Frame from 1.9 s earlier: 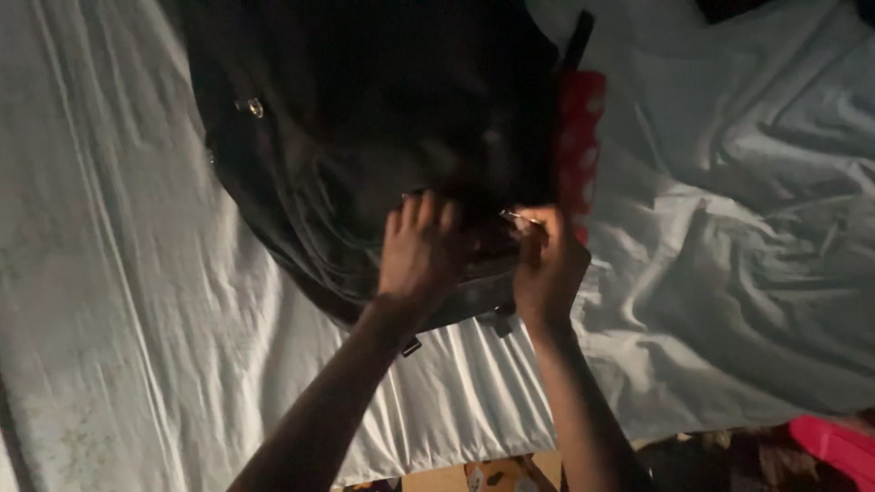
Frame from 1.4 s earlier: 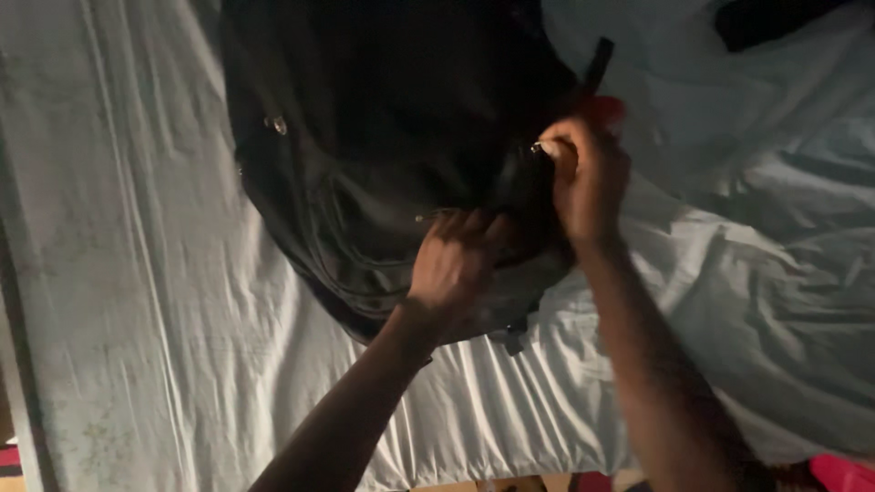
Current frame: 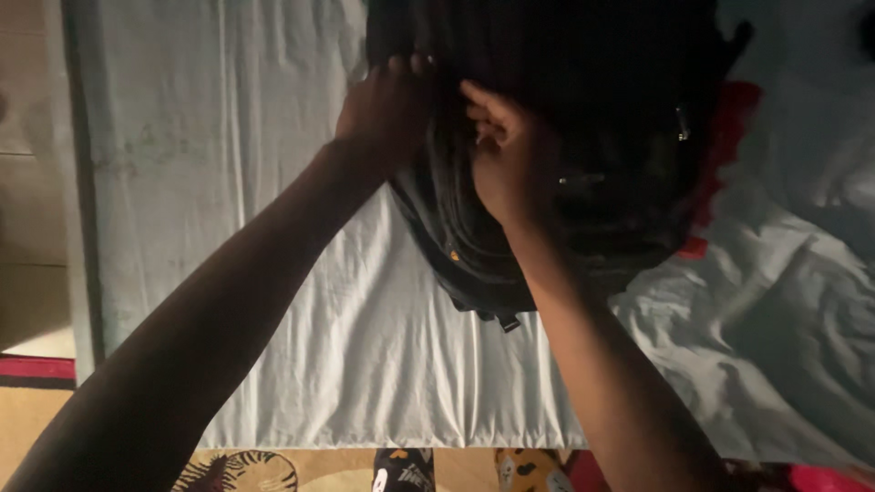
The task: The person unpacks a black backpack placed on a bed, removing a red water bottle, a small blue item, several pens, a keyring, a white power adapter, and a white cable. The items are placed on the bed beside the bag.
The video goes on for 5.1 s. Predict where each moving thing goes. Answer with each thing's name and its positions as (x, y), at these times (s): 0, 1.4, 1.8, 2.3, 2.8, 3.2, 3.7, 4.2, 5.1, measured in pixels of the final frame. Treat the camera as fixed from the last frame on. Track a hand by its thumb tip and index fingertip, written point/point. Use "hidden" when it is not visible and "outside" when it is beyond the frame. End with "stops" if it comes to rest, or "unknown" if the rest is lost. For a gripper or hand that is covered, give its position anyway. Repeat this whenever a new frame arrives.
black backpack: (547, 130) (517, 152) (524, 148) (537, 147) (532, 154) (550, 153) (572, 145) (576, 145) (528, 139)
left hand: (417, 109)/(414, 66) (437, 285)/(441, 284) (439, 251)/(455, 236) (448, 251)/(464, 239) (462, 260)/(483, 251) (458, 244)/(474, 237) (597, 293)/(602, 271) (584, 296)/(592, 272) (504, 323)/(523, 296)
right hand: (481, 133)/(462, 87) (439, 271)/(448, 249) (442, 263)/(453, 256) (452, 263)/(475, 256) (528, 307)/(532, 312) (646, 297)/(659, 294) (674, 303)/(687, 298) (719, 286)/(730, 297) (715, 240)/(725, 239)

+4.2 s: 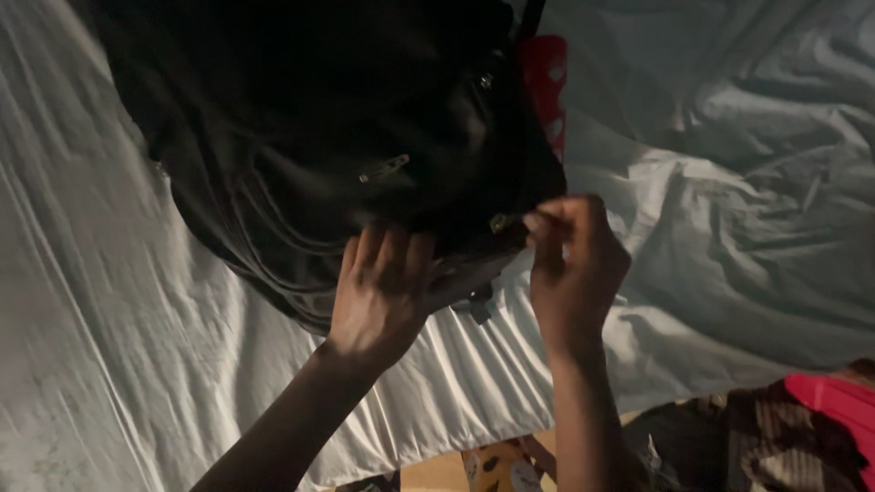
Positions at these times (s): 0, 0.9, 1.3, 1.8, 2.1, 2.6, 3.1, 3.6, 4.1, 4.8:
black backpack: (342, 130) (301, 140) (298, 123) (304, 115) (303, 103) (293, 104) (301, 106) (289, 109) (285, 109) (249, 78)
red water bottle: (550, 112) (550, 112) (550, 112) (550, 112) (550, 112) (543, 116) (526, 137) (499, 168) (469, 125) (443, 82)
left hand: (425, 266)/(423, 242) (376, 317)/(379, 286) (483, 238)/(464, 198) (489, 153)/(469, 119) (455, 186)/(429, 123) (475, 136)/(475, 101) (471, 53)/outside (448, 41)/(464, 2) (442, 27)/(457, 6) outside
right hand: (534, 212)/(548, 218) (525, 167)/(530, 164) (488, 87)/(501, 87) (496, 71)/(506, 71) (467, 51)/(479, 35) (526, 133)/(567, 97) (515, 159)/(554, 99) (488, 195)/(529, 116) (438, 119)/(489, 20) (429, 60)/(441, 6)

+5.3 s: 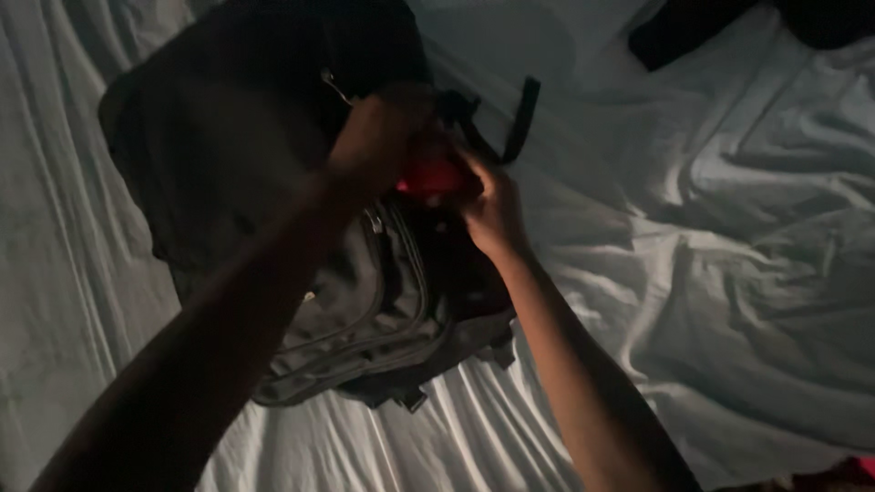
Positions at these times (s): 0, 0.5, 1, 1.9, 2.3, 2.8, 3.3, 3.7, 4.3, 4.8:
black backpack: (308, 198) (293, 187) (296, 189) outside outside outside outside outside outside outside
red water bottle: (432, 167) (436, 160) (459, 152) hidden hidden hidden hidden hidden hidden hidden
left hand: (427, 123)/(429, 121) (418, 133)/(432, 113) (453, 277)/(446, 230) outside/(436, 382) outside (377, 469)/(385, 376) (343, 424)/(360, 333) outside unknown
right hand: (431, 189)/(447, 130) (450, 188)/(459, 168) (456, 299)/(455, 293) outside unknown

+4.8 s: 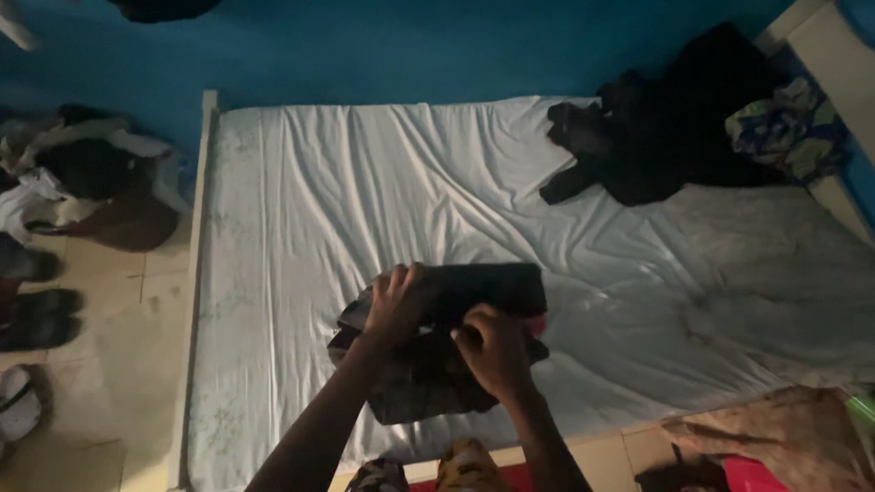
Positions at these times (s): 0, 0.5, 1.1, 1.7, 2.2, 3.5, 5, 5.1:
black backpack: (440, 339) (441, 339) (442, 335) (453, 329) (444, 318) (465, 320) (465, 300) (464, 300)
left hand: (423, 306)/(434, 280) (427, 319)/(413, 286) (340, 287)/(350, 273) (400, 324)/(400, 320) (403, 329)/(389, 322) (367, 330)/(362, 331) (412, 312)/(404, 304) (409, 309)/(406, 298)
right hand: (453, 331)/(464, 324) (468, 339)/(478, 333) (463, 324)/(460, 316) (415, 344)/(394, 305) (384, 317)/(380, 305) (383, 313)/(388, 315) (404, 293)/(411, 289) (406, 293)/(412, 285)

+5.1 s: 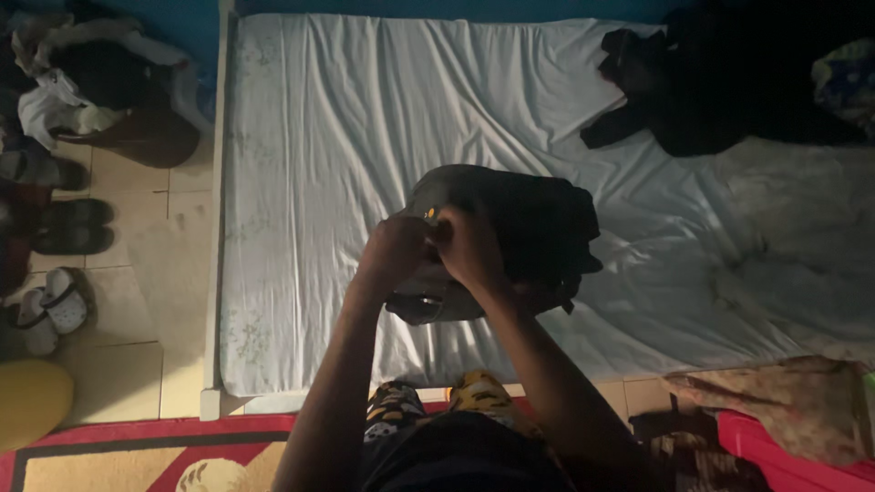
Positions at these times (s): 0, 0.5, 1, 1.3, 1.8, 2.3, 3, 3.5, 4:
black backpack: (492, 243) (486, 243) (484, 252) (471, 259) (468, 252) (459, 261) (457, 276) (454, 271) (463, 278)
left hand: (434, 248)/(431, 237) (433, 249)/(431, 235) (402, 245)/(413, 228) (386, 245)/(396, 232) (497, 244)/(501, 230) (502, 248)/(506, 242) (479, 265)/(479, 253) (499, 263)/(494, 254) (490, 279)/(497, 262)
right hand: (433, 231)/(439, 224) (431, 237)/(444, 234) (482, 235)/(492, 234) (545, 237)/(555, 238) (554, 237)/(558, 239) (528, 233)/(547, 241) (534, 261)/(539, 267) (519, 252)/(527, 253) (531, 270)/(540, 271)

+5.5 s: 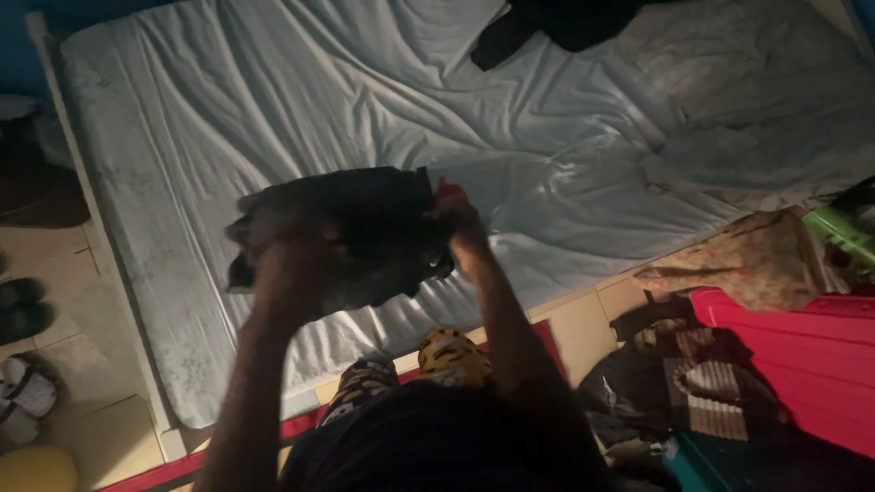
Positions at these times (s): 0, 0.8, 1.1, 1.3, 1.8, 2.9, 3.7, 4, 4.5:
black backpack: (344, 239) (307, 267) (304, 272) (305, 272) (307, 273) (322, 271) (314, 245) (318, 240) (308, 243)
red water bottle: (448, 200) (422, 233) (423, 235) (425, 237) (430, 236) (443, 233) (440, 212) (446, 207) (437, 210)
left hand: (339, 262)/(330, 252) (354, 251)/(343, 243) (345, 265)/(338, 258) (349, 268)/(341, 261) (377, 275)/(361, 265) (393, 290)/(393, 282) (437, 258)/(434, 230) (442, 268)/(443, 234) (442, 265)/(439, 233)
right hand: (437, 219)/(440, 210) (365, 260)/(369, 255) (372, 257)/(377, 250) (381, 259)/(377, 253) (429, 249)/(437, 256) (423, 254)/(428, 259) (440, 233)/(439, 234) (439, 233)/(441, 237) (418, 237)/(425, 245)

